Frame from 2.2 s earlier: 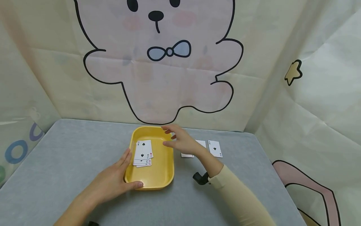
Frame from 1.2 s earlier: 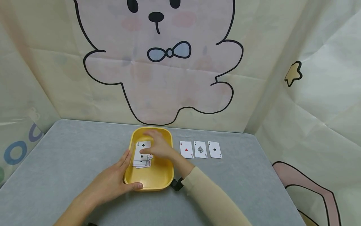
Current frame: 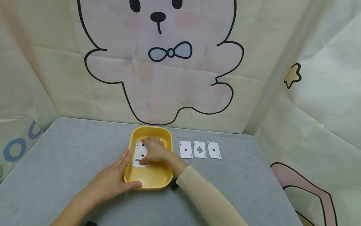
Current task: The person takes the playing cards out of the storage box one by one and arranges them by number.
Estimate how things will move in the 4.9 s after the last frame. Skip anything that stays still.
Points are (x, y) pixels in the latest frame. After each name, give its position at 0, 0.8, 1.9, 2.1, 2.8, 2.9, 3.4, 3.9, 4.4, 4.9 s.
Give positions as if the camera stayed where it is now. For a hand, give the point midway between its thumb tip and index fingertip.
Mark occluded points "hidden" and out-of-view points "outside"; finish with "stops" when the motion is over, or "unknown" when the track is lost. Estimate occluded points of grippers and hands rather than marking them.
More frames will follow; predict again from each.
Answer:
two of spades card: (143, 151) (143, 152) (143, 149) (145, 148) (156, 144) (159, 144) (168, 147) (178, 153) (184, 160) (187, 167)
right hand: (141, 152) (141, 155) (141, 150) (142, 149) (154, 146) (156, 146) (165, 148) (175, 154) (182, 161) (185, 169)

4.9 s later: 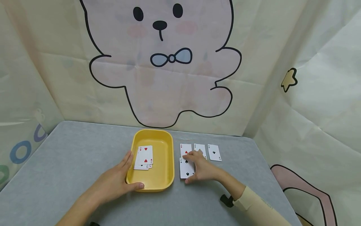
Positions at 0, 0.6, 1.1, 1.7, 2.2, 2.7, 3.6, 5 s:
right hand: (186, 170) (187, 176) (188, 174) (182, 153) (171, 149) (158, 144) (146, 146) (144, 156)

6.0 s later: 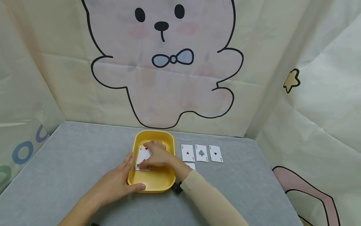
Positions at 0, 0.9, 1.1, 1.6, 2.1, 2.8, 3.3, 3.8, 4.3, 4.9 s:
two of hearts card: (146, 155) (152, 149) (154, 148) (163, 148) (177, 148) (197, 154) (205, 160) (207, 169) stops
right hand: (142, 156) (148, 149) (151, 148) (159, 149) (174, 149) (194, 154) (202, 162) (204, 170) (204, 174) (205, 170)

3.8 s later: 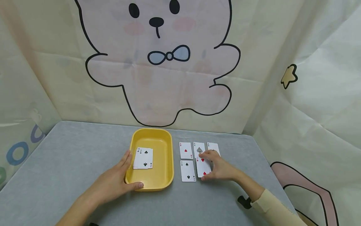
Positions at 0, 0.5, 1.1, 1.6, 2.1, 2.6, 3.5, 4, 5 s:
right hand: (202, 168) (202, 172) (203, 168) (199, 154) (186, 150) (175, 149) (154, 148) (143, 149) (142, 160)

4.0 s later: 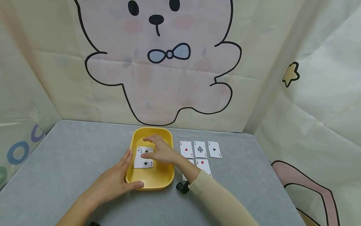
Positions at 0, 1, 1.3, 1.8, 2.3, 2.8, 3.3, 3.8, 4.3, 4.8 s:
two of clubs card: (146, 158) (145, 157) (145, 157) (145, 158) (145, 158) (146, 156) (149, 153) (159, 153) (173, 154) (185, 154)
right hand: (143, 148) (142, 159) (142, 159) (142, 160) (143, 160) (142, 158) (146, 154) (156, 154) (170, 155) (182, 156)

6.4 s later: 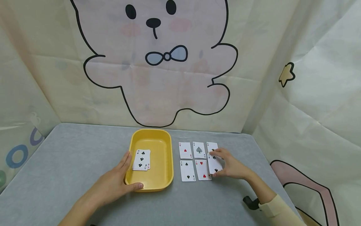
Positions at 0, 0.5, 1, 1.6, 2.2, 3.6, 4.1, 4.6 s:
right hand: (214, 165) (217, 169) (217, 170) (215, 162) (202, 149) (157, 146) (144, 150) (139, 156)

